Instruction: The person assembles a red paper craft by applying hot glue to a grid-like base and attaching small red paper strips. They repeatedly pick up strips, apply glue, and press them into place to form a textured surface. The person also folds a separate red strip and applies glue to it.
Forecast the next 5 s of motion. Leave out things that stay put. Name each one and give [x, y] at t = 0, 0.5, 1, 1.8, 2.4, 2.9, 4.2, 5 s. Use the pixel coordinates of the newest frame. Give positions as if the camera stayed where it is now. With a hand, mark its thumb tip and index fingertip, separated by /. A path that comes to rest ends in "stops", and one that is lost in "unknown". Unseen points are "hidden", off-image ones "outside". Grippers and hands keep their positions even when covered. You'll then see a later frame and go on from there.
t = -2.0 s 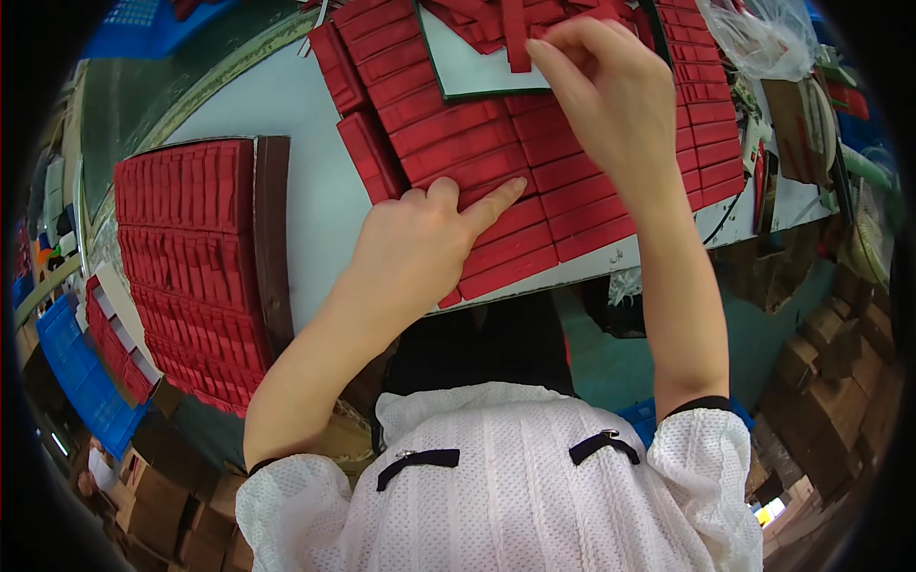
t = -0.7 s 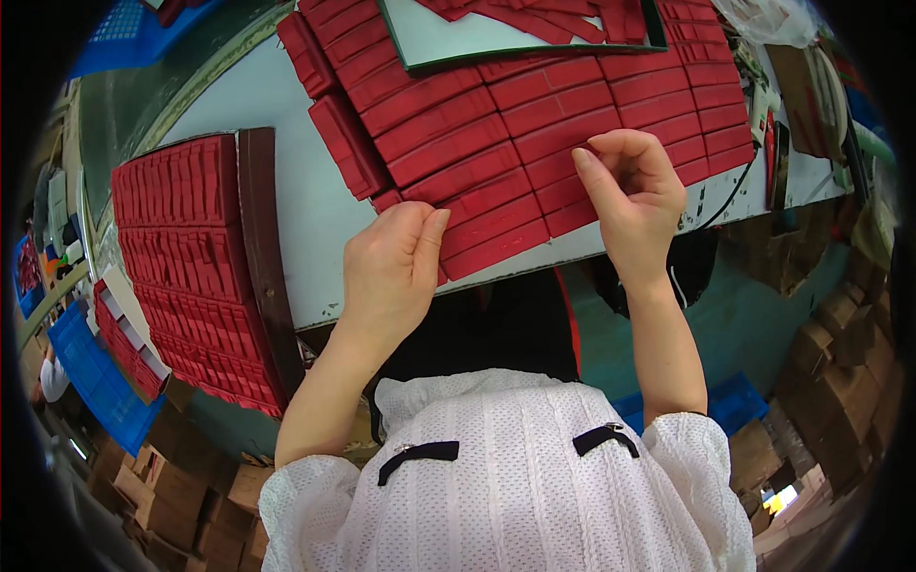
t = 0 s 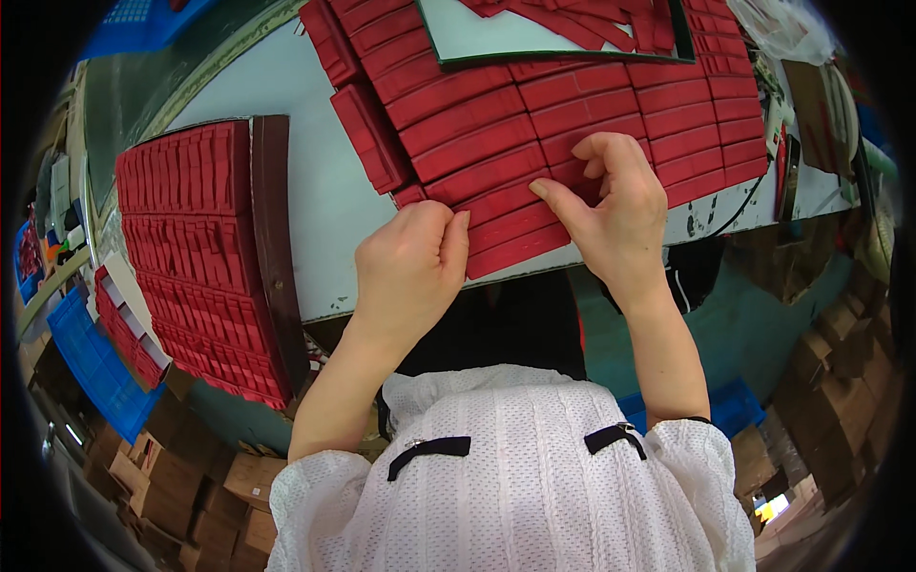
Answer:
small red strip: [499, 199] [500, 182] [516, 210] stops
small red strip: hidden outside [591, 6] [517, 231] [513, 222] [508, 224] [518, 229] [518, 229]
left hand: [460, 216]/[445, 226] [458, 231]/[516, 185] [503, 159]/[513, 116] [482, 243]/[470, 251] [479, 231]/[465, 239] [468, 235]/[462, 223] [490, 274]/[476, 273] [492, 251]/[475, 257]
right hand: [544, 185]/[584, 157] [627, 14]/[632, 0] [632, 17]/[642, 12] [628, 175]/[629, 170] [544, 210]/[589, 163] [550, 207]/[590, 165] [613, 223]/[618, 197] [606, 222]/[615, 205]

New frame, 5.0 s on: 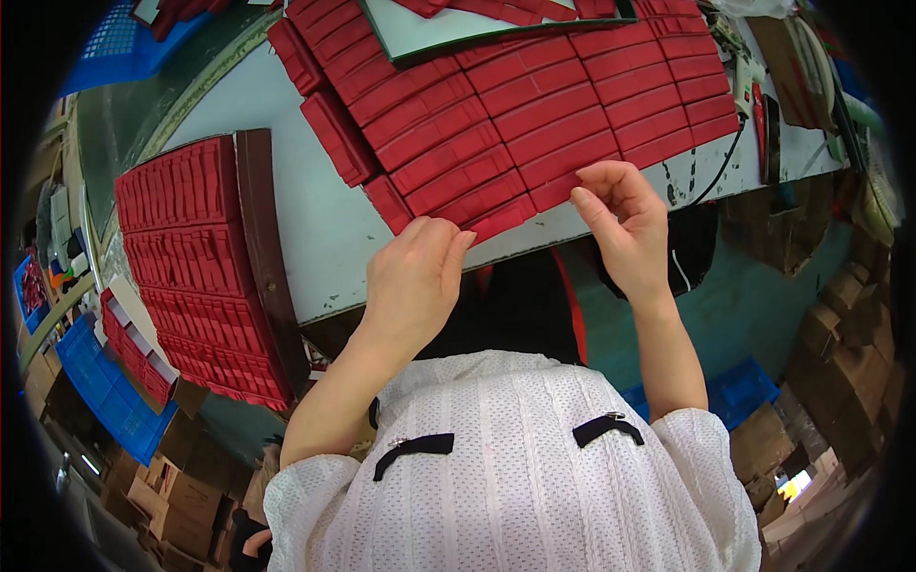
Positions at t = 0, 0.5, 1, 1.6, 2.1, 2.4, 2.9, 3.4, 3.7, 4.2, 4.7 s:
white hot glue gun: [744, 71] [744, 71] [744, 71] [744, 71] [744, 71] [744, 71] [744, 71] [744, 71] [744, 71] [744, 71] [727, 52]
small red strip: [497, 222] [487, 225] [491, 221] [491, 217] [493, 214] [487, 214] [486, 216] [480, 220] [478, 221] [494, 209] [563, 183]
left hand: [465, 235]/[450, 243] [453, 246]/[440, 257] [451, 257]/[487, 229] [444, 257]/[482, 226] [441, 255]/[483, 224] [441, 256]/[493, 219] [434, 268]/[471, 237] [423, 274]/[451, 241] [423, 273]/[445, 240] [466, 258]/[489, 218] [540, 215]/[550, 138]
right hand: [574, 194]/[582, 177] [526, 209]/[562, 176] [529, 203]/[560, 172] [528, 213]/[535, 213] [534, 213]/[543, 217] [530, 214]/[541, 215] [547, 212]/[565, 198] [519, 210]/[543, 201] [521, 211]/[542, 203] [628, 158]/[642, 158] [726, 64]/[712, 75]

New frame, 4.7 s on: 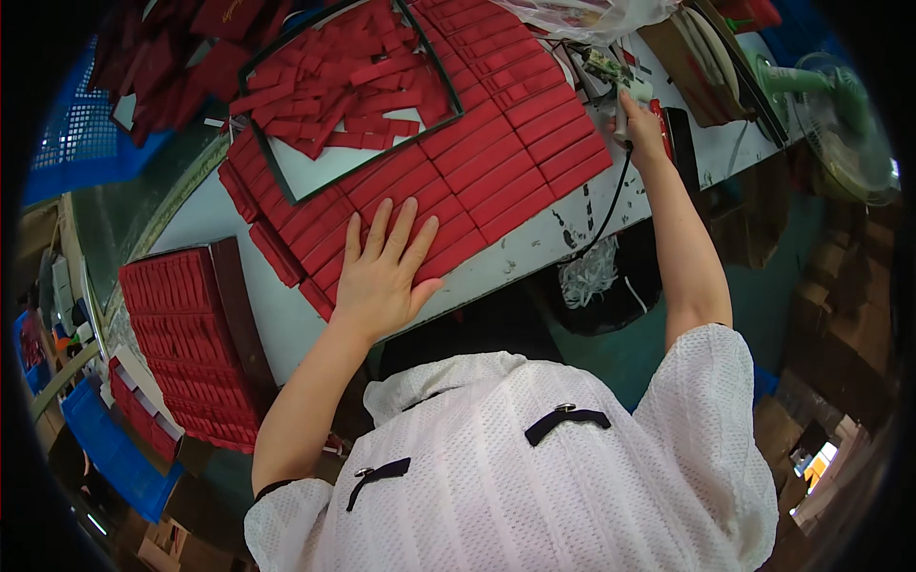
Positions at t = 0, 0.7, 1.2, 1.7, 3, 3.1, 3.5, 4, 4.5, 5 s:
white hot glue gun: [618, 77] [700, 188] [717, 292] [569, 313] [476, 334] [470, 333] [460, 338] [632, 320] [673, 269] [687, 188]
small red strip: [452, 255] [452, 255] [406, 283] [404, 283] [398, 292] stops
left hand: [439, 283]/[433, 221] [372, 300]/[352, 282] [412, 294]/[394, 290] [406, 294]/[394, 284] [386, 304]/[385, 296] [385, 303]/[386, 295] [385, 303]/[385, 295] [393, 307]/[388, 285] [393, 307]/[400, 283] [393, 323]/[406, 289]
right hand: [620, 89]/[612, 104] [686, 207]/[686, 211] [703, 311]/[686, 268] [551, 359]/[553, 307] [479, 360]/[476, 338] [476, 357]/[474, 338] [474, 354]/[473, 337] [633, 367]/[614, 341] [678, 309]/[652, 276] [695, 219]/[674, 193]

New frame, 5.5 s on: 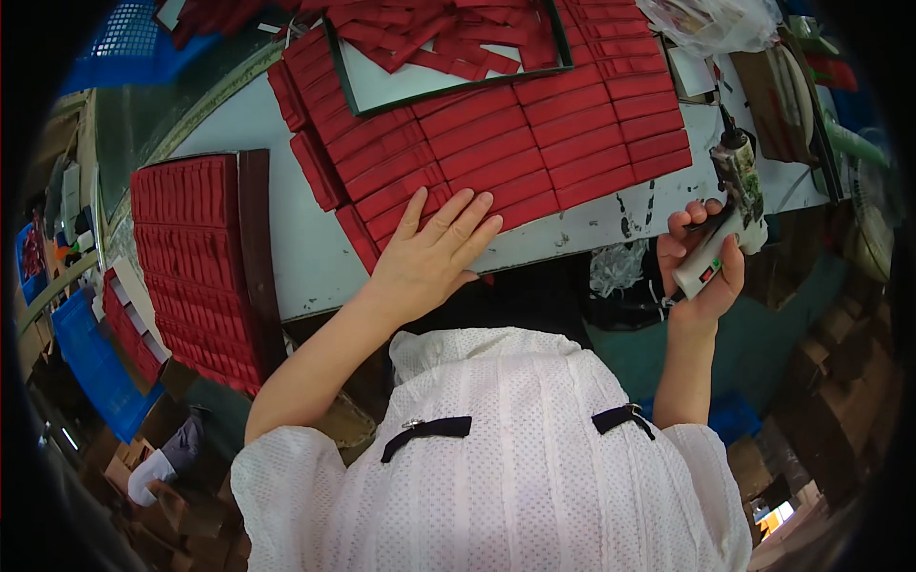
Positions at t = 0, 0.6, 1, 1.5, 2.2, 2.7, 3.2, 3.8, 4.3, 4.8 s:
white hot glue gun: [734, 200] [658, 191] [558, 179] [541, 185] [556, 183] [560, 186] [545, 216] [577, 238] [551, 245] [547, 266]
shallow green-edged tray of red strips: [441, 34] [459, 26] [461, 45] stops
left hand: [468, 277]/[496, 219] [409, 97]/[403, 61] [479, 219]/[422, 137] [482, 225]/[424, 140] unknown
right hand: [734, 243]/[714, 207] [636, 246]/[615, 204] [523, 223]/[523, 206] [509, 222]/[516, 212] [518, 224]/[524, 205] [538, 227]/[530, 214] [521, 248]/[534, 233] [540, 277]/[545, 256] [531, 276]/[541, 261] [532, 293]/[542, 285]

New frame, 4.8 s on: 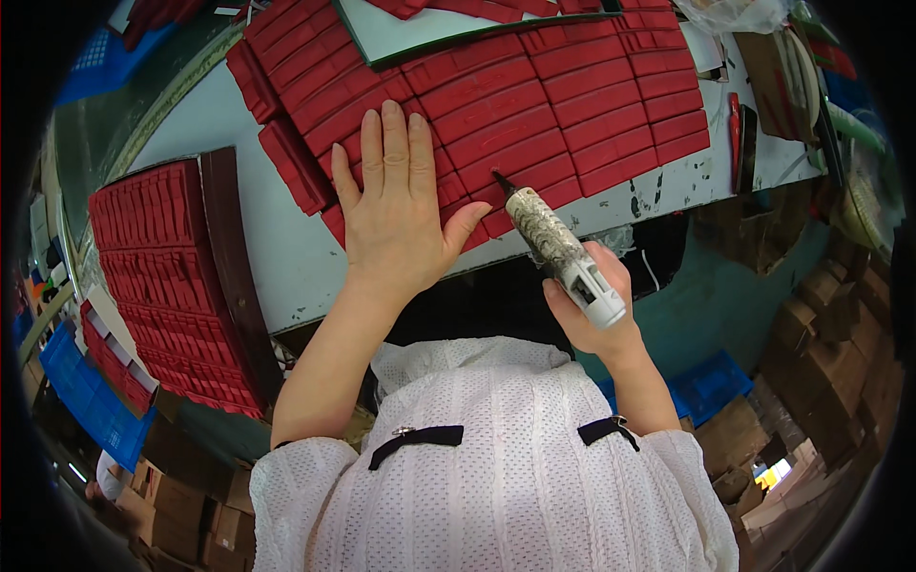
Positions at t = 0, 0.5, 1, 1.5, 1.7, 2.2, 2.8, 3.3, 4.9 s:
white hot glue gun: [563, 255] [614, 247] [573, 274] [622, 264] [603, 280] [596, 285] [752, 95] [732, 74] [732, 74]
shallow green-edged tray of red strips: [472, 10] [472, 10] [472, 10] [472, 10] [472, 10] [472, 10] [472, 10] outside outside
small red strip: hidden hidden hidden hidden hidden hidden hidden outside [485, 95]
right hand: [549, 285]/[561, 278] [583, 300]/[571, 265] [565, 298]/[575, 285] [607, 314]/[587, 277] [579, 324]/[581, 296] [585, 310]/[595, 301] [753, 100]/[727, 100] outside [558, 78]/[574, 67]

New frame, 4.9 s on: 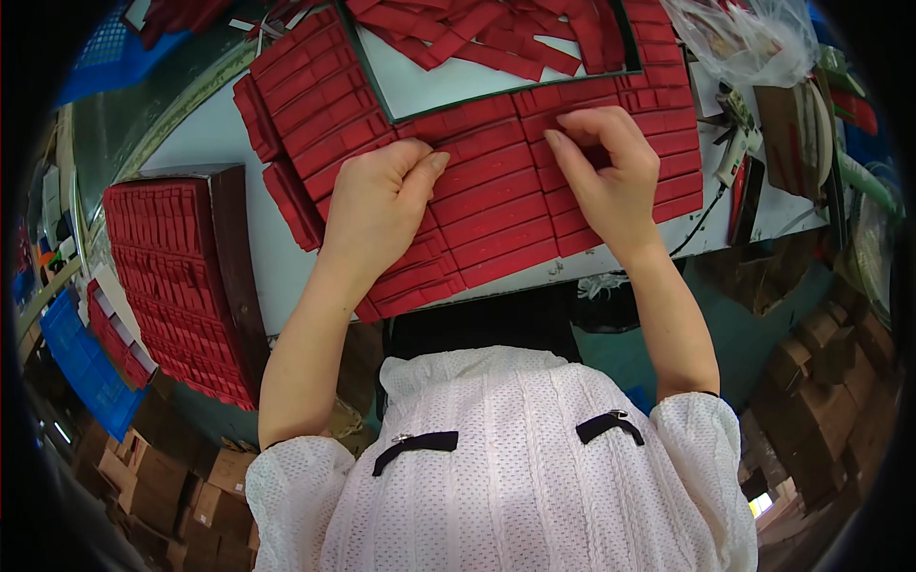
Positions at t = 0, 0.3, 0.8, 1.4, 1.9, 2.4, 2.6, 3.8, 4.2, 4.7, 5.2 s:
small red strip: hidden hidden hidden outside [504, 143] [484, 174] [485, 172] [480, 171] [486, 165] [497, 181] [497, 181]
small red strip: hidden hidden hidden hidden hidden hidden hidden hidden hidden [528, 47] [499, 156]
left hand: [443, 160]/[438, 166] [438, 164]/[430, 172] [434, 164]/[419, 170] [416, 194]/[458, 157] [470, 150]/[481, 175] [442, 188]/[432, 200] [440, 186]/[430, 196] [446, 180]/[424, 198] [435, 194]/[474, 159] [464, 174]/[471, 152] [468, 169]/[451, 165]
right hand: [551, 135]/[569, 124] [512, 135]/[553, 124] [516, 133]/[554, 125] outside [544, 155]/[549, 146] [585, 147]/[607, 134] [568, 153]/[589, 139] [525, 153]/[559, 131] [552, 77]/[572, 68] [552, 44]/[572, 48] [544, 154]/[551, 135]

